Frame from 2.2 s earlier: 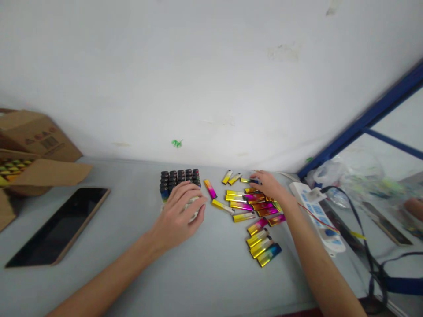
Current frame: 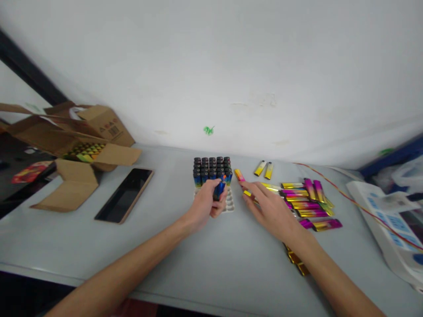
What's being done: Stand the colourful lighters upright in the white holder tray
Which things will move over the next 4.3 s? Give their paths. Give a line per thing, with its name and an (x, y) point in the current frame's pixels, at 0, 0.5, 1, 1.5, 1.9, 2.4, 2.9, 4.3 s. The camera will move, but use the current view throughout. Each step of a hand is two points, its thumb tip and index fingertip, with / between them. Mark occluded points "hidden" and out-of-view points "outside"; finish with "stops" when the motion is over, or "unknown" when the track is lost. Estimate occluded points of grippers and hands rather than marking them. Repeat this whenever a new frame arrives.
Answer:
blue and gold lighter: (220, 188) (211, 169) (196, 184) (198, 183) (199, 185) (201, 180) stops
blue and gold lighter: (305, 269) (305, 269) (305, 269) (305, 269) (305, 269) (305, 269) (305, 269) (220, 180)
left hand: (225, 180)/(220, 198) (216, 165)/(218, 174) (200, 184)/(200, 181) (201, 184)/(202, 182) (202, 185)/(203, 183) (203, 181)/(200, 172) (230, 202)/(218, 207) (233, 182)/(225, 188)
right hand: (247, 197)/(239, 184) (242, 200)/(252, 218) (232, 214)/(220, 203) (230, 211)/(222, 205) (228, 211)/(222, 205) (223, 209)/(226, 198) (339, 234)/(318, 226) (265, 191)/(264, 202)

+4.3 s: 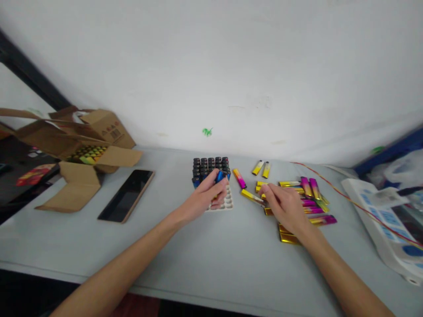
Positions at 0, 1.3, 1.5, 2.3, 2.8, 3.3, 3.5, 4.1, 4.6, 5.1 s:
blue and gold lighter: (219, 179) (201, 178) (196, 166) (202, 181) (201, 184) (202, 180) (203, 180) (209, 180) stops
blue and gold lighter: hidden hidden hidden hidden hidden hidden hidden hidden (323, 196) (311, 189)
blue and gold lighter: hidden hidden hidden hidden hidden hidden hidden hidden (329, 193) (317, 189)
left hand: (231, 180)/(224, 186) (210, 157)/(206, 176) (200, 150)/(200, 164) (210, 183)/(210, 179) (211, 187)/(210, 185) (211, 180)/(209, 179) (210, 180)/(210, 177) (242, 223)/(238, 214) (235, 210)/(237, 213) (232, 194)/(229, 195)
right hand: (263, 189)/(262, 200) (259, 191)/(264, 204) (259, 193)/(263, 205) (262, 195)/(264, 208) (291, 173)/(294, 186) (322, 164)/(329, 185) (366, 163)/(364, 195) (306, 200)/(298, 188) (287, 215)/(277, 201) (311, 193)/(310, 190)

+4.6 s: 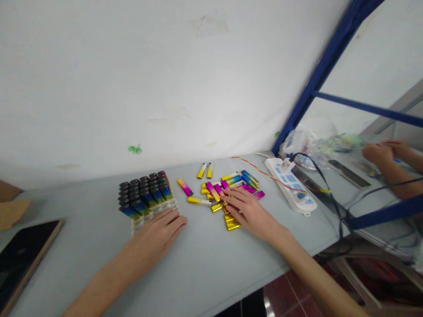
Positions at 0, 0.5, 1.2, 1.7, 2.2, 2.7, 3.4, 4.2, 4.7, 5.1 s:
blue and gold lighter: (249, 181) (246, 178) (217, 174) (161, 208) (147, 214) (133, 206) (134, 207) (83, 211) (136, 207) (142, 205)
blue and gold lighter: (251, 178) (250, 176) (221, 170) (176, 200) (191, 194) (194, 209) (193, 212) hidden hidden hidden
left hand: (182, 225)/(187, 226) (170, 211)/(171, 212) (173, 211)/(174, 217) (173, 207)/(165, 210) (162, 202)/(161, 199) (154, 197)/(164, 208) (158, 201)/(150, 218) (108, 188)/(108, 198) (155, 205)/(154, 201) (154, 206)/(154, 201)
right hand: (228, 209)/(219, 199) (249, 181)/(248, 178) (221, 180)/(223, 175) (170, 214)/(181, 203) (187, 202)/(189, 195) (195, 212)/(195, 201) (195, 194)/(200, 192) (175, 237)/(164, 229) stops

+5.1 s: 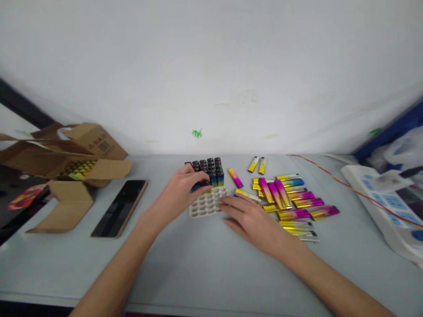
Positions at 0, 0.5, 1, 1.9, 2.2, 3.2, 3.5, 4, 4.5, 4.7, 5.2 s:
blue and gold lighter: hidden (243, 201) (242, 189) (188, 180) (195, 184) (201, 180) (204, 189) (206, 188) (208, 178) (212, 183) (211, 184)
left hand: (210, 187)/(210, 183) (211, 187)/(212, 176) (222, 189)/(224, 185) (203, 168)/(200, 179) (210, 176)/(197, 194) (214, 177)/(208, 179) (220, 187)/(210, 196) (219, 184)/(210, 187) (215, 174)/(215, 173) (222, 183)/(221, 177) (217, 187)/(218, 180)
right hand: (225, 221)/(217, 211) (243, 203)/(247, 197) (241, 197)/(245, 192) (244, 198)/(238, 201) (244, 199)/(237, 204) (228, 217)/(221, 209) stops

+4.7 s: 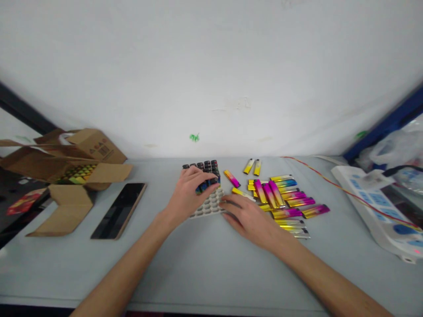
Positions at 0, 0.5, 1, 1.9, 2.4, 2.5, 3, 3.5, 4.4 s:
blue and gold lighter: (286, 183) (286, 183) (286, 183) (289, 181) (261, 185) (242, 197) (222, 198) (215, 197) (198, 189)
left hand: (217, 184)/(217, 178) (214, 188)/(214, 182) (212, 185)/(214, 173) (198, 179)/(202, 177) (227, 199)/(227, 189) (234, 206)/(235, 196) (229, 203)/(229, 194) (219, 183)/(221, 206) (202, 173)/(209, 184)
right hand: (226, 215)/(218, 208) (225, 214)/(219, 207) (227, 208)/(221, 202) (287, 186)/(289, 184) (269, 175)/(268, 176) (246, 190)/(250, 187) (250, 183)/(249, 189) (246, 188)/(248, 197) (241, 193)/(241, 198)

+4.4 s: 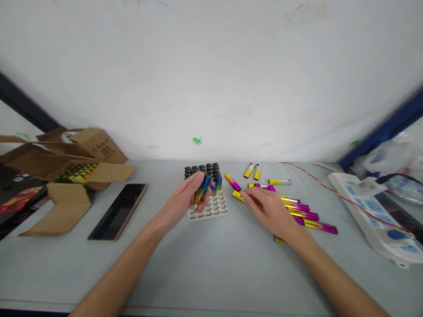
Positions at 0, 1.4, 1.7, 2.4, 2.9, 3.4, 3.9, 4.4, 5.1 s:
blue and gold lighter: (202, 190) (217, 188) stops
silver and gold lighter: (249, 170) (249, 170) (249, 170) (248, 171) (242, 180) (216, 194) (208, 193) (208, 197) (191, 188)
left hand: (206, 174)/(212, 186) (221, 189)/(224, 183) (215, 190)/(218, 176) (207, 194)/(208, 170) (199, 183)/(201, 183) (223, 193)/(221, 195) (211, 179)/(210, 203) (211, 185)/(211, 200) (197, 187)/(200, 184)
right hand: (242, 196)/(242, 201) (224, 223)/(217, 215) (242, 198)/(237, 195) (248, 167)/(252, 165) (238, 171)/(239, 169) (231, 172)/(230, 173) (238, 193)/(235, 194) (227, 209)/(225, 212) (222, 218)/(218, 209)

